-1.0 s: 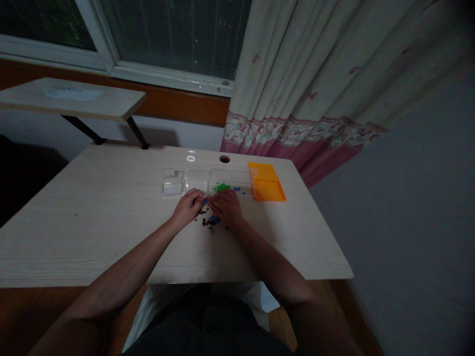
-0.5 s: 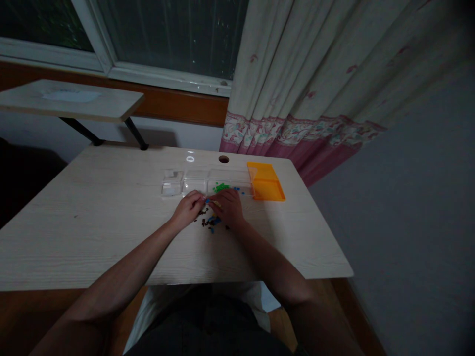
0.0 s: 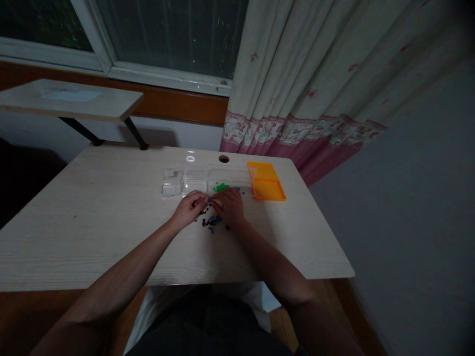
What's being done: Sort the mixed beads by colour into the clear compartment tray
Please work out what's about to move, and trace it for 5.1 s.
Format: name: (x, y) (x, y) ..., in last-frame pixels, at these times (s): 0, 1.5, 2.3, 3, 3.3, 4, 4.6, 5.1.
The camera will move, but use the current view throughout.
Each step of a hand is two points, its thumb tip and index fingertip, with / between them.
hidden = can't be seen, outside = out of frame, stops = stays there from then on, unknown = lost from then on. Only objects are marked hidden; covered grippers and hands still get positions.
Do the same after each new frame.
light blue bead: (209, 199) (240, 186) hidden hidden hidden hidden hidden hidden
light blue bead: hidden (190, 213) (191, 212) (206, 201) (208, 201) (223, 193) (240, 186) hidden
left hand: (207, 199)/(209, 202) (193, 205)/(195, 206) (192, 213)/(192, 213) (205, 201)/(203, 205) (206, 200)/(204, 205) (199, 193)/(200, 198) (190, 189)/(193, 193) (195, 204)/(193, 204)
right hand: (210, 202)/(211, 199) (242, 183)/(240, 187) (242, 184)/(239, 187) (212, 203)/(210, 196) (208, 205)/(206, 202) (222, 193)/(221, 193) (244, 184)/(242, 185) (243, 183)/(241, 184)

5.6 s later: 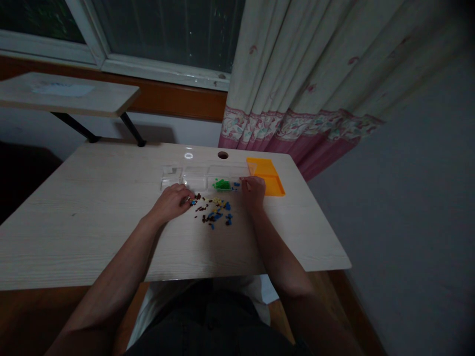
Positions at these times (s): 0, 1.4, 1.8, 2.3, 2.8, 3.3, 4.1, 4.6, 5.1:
light blue bead: (192, 204) (191, 203) (191, 203) (196, 202) (197, 200) (201, 196) (204, 197) (226, 187) (236, 183)
left hand: (189, 202)/(193, 200) (190, 205)/(194, 200) (191, 203)/(194, 202) (197, 203)/(195, 203) (199, 200)/(196, 201) (202, 196)/(198, 204) (202, 197)/(199, 206) (197, 193)/(195, 203) (195, 191)/(192, 201)
right hand: (243, 179)/(241, 180) (242, 178)/(240, 179) (242, 178)/(240, 179) (242, 178)/(239, 179) (242, 178)/(238, 179) (213, 198)/(211, 194) (206, 205)/(204, 205) (226, 187)/(224, 188) (239, 182)/(238, 183)

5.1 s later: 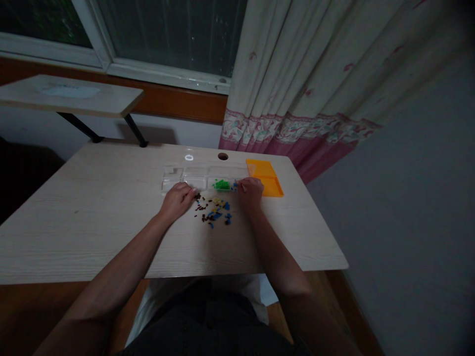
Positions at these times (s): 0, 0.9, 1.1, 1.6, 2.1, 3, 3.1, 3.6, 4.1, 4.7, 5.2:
light blue bead: hidden (197, 203) (199, 203) (203, 199) (205, 196) (232, 185) (235, 184) hidden hidden hidden hidden
left hand: (195, 190)/(192, 200) (196, 203)/(200, 202) (197, 204)/(199, 203) (203, 199)/(201, 201) (203, 196)/(200, 202) (203, 195)/(200, 202) (203, 195)/(201, 202) (207, 204)/(206, 204) (212, 217)/(211, 213) (210, 212)/(209, 212) (212, 205)/(206, 206)
right hand: (238, 182)/(237, 184) (241, 181)/(238, 182) (241, 181)/(238, 182) (217, 195)/(215, 193) (206, 202)/(204, 201) (234, 183)/(232, 184) (237, 183)/(236, 184) (241, 182)/(238, 181) (239, 182)/(237, 181) (239, 182)/(236, 181) (230, 185)/(228, 185)

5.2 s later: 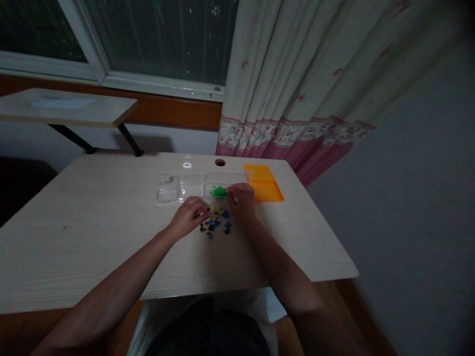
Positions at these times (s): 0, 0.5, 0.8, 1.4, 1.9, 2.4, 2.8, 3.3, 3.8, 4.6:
light blue bead: (209, 212) (203, 206) (203, 205) (212, 197) (234, 189) hidden hidden hidden hidden hidden
light blue bead: hidden hidden hidden hidden hidden hidden hidden hidden (208, 221) (204, 203)
left hand: (210, 214)/(204, 215) (204, 203)/(197, 209) (203, 202)/(198, 209) (202, 201)/(202, 208) (203, 203)/(205, 207) (210, 214)/(210, 215) (211, 226)/(214, 223) (202, 221)/(211, 220) (207, 221)/(209, 220) (201, 201)/(201, 204)
right hand: (228, 192)/(226, 191) (205, 211)/(205, 208) (204, 211)/(203, 208) (215, 200)/(213, 199) (237, 187)/(235, 188) (237, 186)/(235, 186) (235, 186)/(233, 186) (235, 186)/(233, 186) (236, 186)/(233, 185) (209, 206)/(206, 200)

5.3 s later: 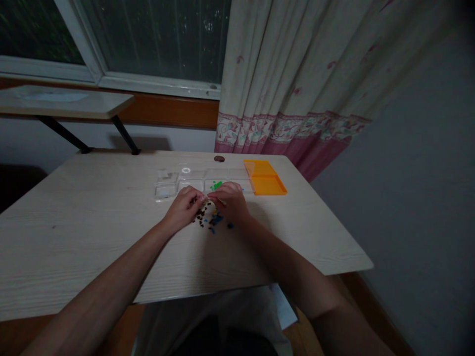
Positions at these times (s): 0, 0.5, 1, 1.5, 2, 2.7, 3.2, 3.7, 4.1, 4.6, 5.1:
light blue bead: hidden hidden hidden hidden hidden (206, 203) (204, 196) (206, 198) (220, 187) (236, 182) hidden
left hand: (205, 199)/(203, 202) (205, 222)/(205, 218) (209, 216)/(208, 216) (209, 209)/(208, 210) (211, 217)/(212, 212) (207, 201)/(205, 205) (205, 195)/(201, 196) (205, 195)/(201, 193) (203, 194)/(201, 191) (203, 195)/(202, 191) (214, 217)/(216, 214)
right hand: (210, 197)/(208, 197) (213, 194)/(211, 195) (215, 192)/(214, 193) (216, 191)/(215, 192) (217, 190)/(215, 191) (215, 192)/(213, 193) (206, 201)/(204, 196) (206, 201)/(205, 201) (220, 187)/(219, 188) (238, 181)/(236, 182) (238, 179)/(236, 179)

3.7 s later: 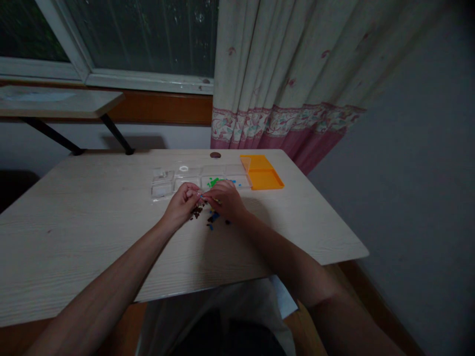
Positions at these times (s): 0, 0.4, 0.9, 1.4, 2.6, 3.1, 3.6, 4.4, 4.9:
light blue bead: (203, 195) (216, 183) (232, 178) hidden hidden hidden hidden hidden hidden
light blue bead: hidden hidden hidden hidden hidden hidden hidden (212, 214) (206, 194)
left hand: (202, 192)/(197, 190) (200, 192)/(197, 189) (199, 193)/(198, 188) (212, 213)/(214, 210) (213, 216)/(212, 213) (213, 212)/(210, 213) (213, 212)/(210, 213) (212, 216)/(210, 215) (202, 194)/(200, 197)
right hand: (203, 198)/(203, 199) (216, 184)/(215, 185) (234, 177)/(233, 178) (234, 175)/(232, 175) (235, 174)/(232, 175) (234, 174)/(231, 175) (233, 175)/(230, 176) (233, 173)/(230, 174) (211, 192)/(207, 185)

